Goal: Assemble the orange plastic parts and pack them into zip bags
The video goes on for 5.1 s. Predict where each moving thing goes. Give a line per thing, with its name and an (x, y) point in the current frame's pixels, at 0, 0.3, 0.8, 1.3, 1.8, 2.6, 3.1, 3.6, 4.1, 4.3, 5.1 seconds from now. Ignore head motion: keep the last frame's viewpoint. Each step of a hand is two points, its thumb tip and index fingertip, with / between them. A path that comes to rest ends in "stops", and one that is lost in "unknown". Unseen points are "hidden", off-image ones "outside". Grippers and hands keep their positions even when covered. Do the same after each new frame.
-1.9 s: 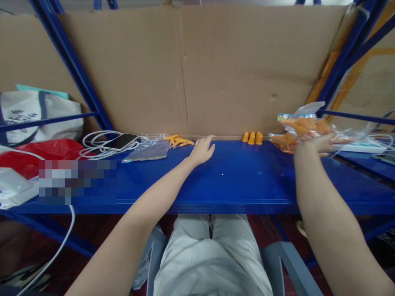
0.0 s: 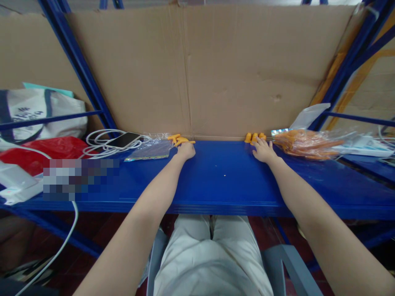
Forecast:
orange T-handle corkscrew: hidden (211, 155) (216, 154) (212, 153) (212, 152) (209, 153) (208, 151) (209, 152) (207, 150) stops
orange plastic sleeve: hidden hidden hidden (253, 138) (248, 147) (231, 145) (229, 147) (225, 148) (222, 147) stops
left hand: (192, 149)/(193, 150) (211, 154)/(212, 158) (213, 153)/(218, 154) (209, 154)/(212, 150) (208, 155)/(212, 151) (205, 155)/(206, 153) (205, 154)/(204, 151) (205, 154)/(204, 151) (205, 153)/(206, 151) (205, 153)/(205, 149) (205, 152)/(205, 146)
right hand: (252, 150)/(249, 139) (252, 150)/(249, 141) (250, 144)/(248, 134) (252, 141)/(251, 136) (248, 142)/(244, 140) (230, 149)/(230, 147) (233, 148)/(228, 144) (229, 150)/(223, 147) (223, 150)/(222, 146) (224, 149)/(223, 145) (225, 147)/(225, 147)

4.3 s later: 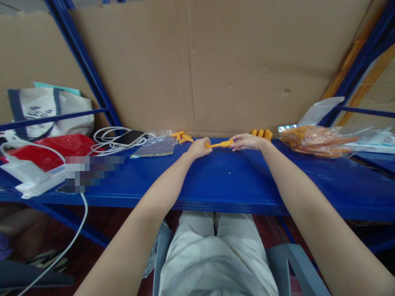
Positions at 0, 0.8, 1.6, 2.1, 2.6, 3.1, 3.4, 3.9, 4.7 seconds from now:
right hand: (229, 146)/(228, 142) (229, 144)/(230, 144) (230, 131)/(230, 148) (228, 140)/(229, 147) (228, 136)/(231, 148) (226, 143)/(227, 142) (226, 136)/(228, 143) stops

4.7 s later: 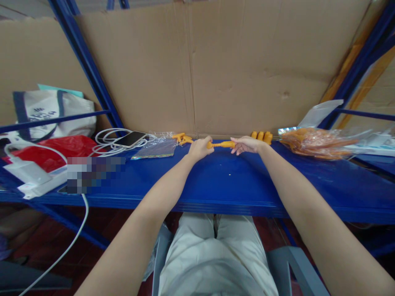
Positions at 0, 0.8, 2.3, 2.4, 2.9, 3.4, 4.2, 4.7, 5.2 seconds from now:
orange T-handle corkscrew: (212, 146) (212, 145) (214, 143) (215, 143) (235, 138) (237, 140) (239, 140) (243, 139) (245, 139)
orange plastic sleeve: (228, 144) (227, 144) (229, 141) (230, 141) (243, 139) (243, 144) hidden hidden hidden
left hand: (210, 148)/(210, 142) (209, 148)/(210, 143) (213, 146)/(213, 139) (214, 147)/(213, 135) (189, 145)/(181, 139) (185, 145)/(183, 143) (210, 152)/(211, 154) (216, 154)/(216, 155) (216, 154)/(217, 156)
right hand: (228, 138)/(229, 147) (225, 142)/(228, 147) (229, 137)/(230, 145) (229, 137)/(231, 143) (239, 139)/(243, 136) (241, 146)/(242, 140) stops

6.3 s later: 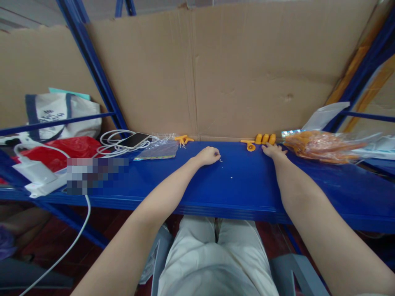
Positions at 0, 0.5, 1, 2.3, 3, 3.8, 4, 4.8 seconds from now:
orange T-handle corkscrew: (218, 156) (213, 153) (209, 152) (211, 148) stops
orange plastic sleeve: hidden (272, 139) (240, 138) (226, 147) stops
left hand: (218, 156)/(219, 158) (209, 151)/(214, 150) (204, 151)/(205, 150) (209, 150)/(209, 147) stops
right hand: (262, 144)/(265, 143) (267, 141)/(269, 138) (242, 141)/(238, 136) (227, 149)/(221, 145) (226, 147)/(226, 145) (229, 148)/(229, 147) (227, 141)/(230, 151) (226, 140)/(229, 150)

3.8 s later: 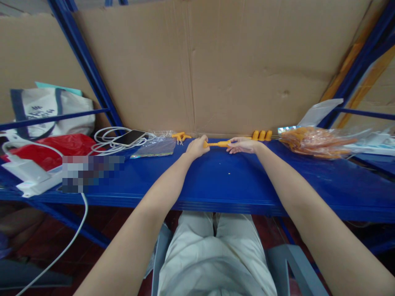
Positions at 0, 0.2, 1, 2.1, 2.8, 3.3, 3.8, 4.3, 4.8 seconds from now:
right hand: (226, 145)/(226, 144) (225, 138)/(227, 148) (224, 137)/(227, 147) (223, 143)/(224, 145) (223, 142)/(224, 144) (224, 142)/(226, 146) (225, 135)/(226, 143) (228, 132)/(227, 141) (232, 134)/(228, 140)

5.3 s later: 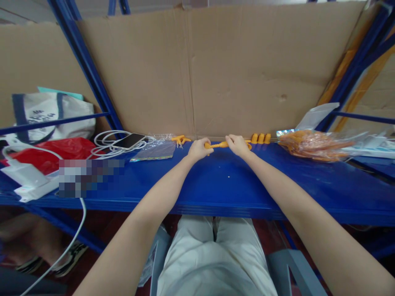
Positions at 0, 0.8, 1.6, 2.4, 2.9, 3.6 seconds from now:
right hand: (226, 136)/(225, 143) (224, 149)/(225, 148) (223, 151)/(224, 150) stops

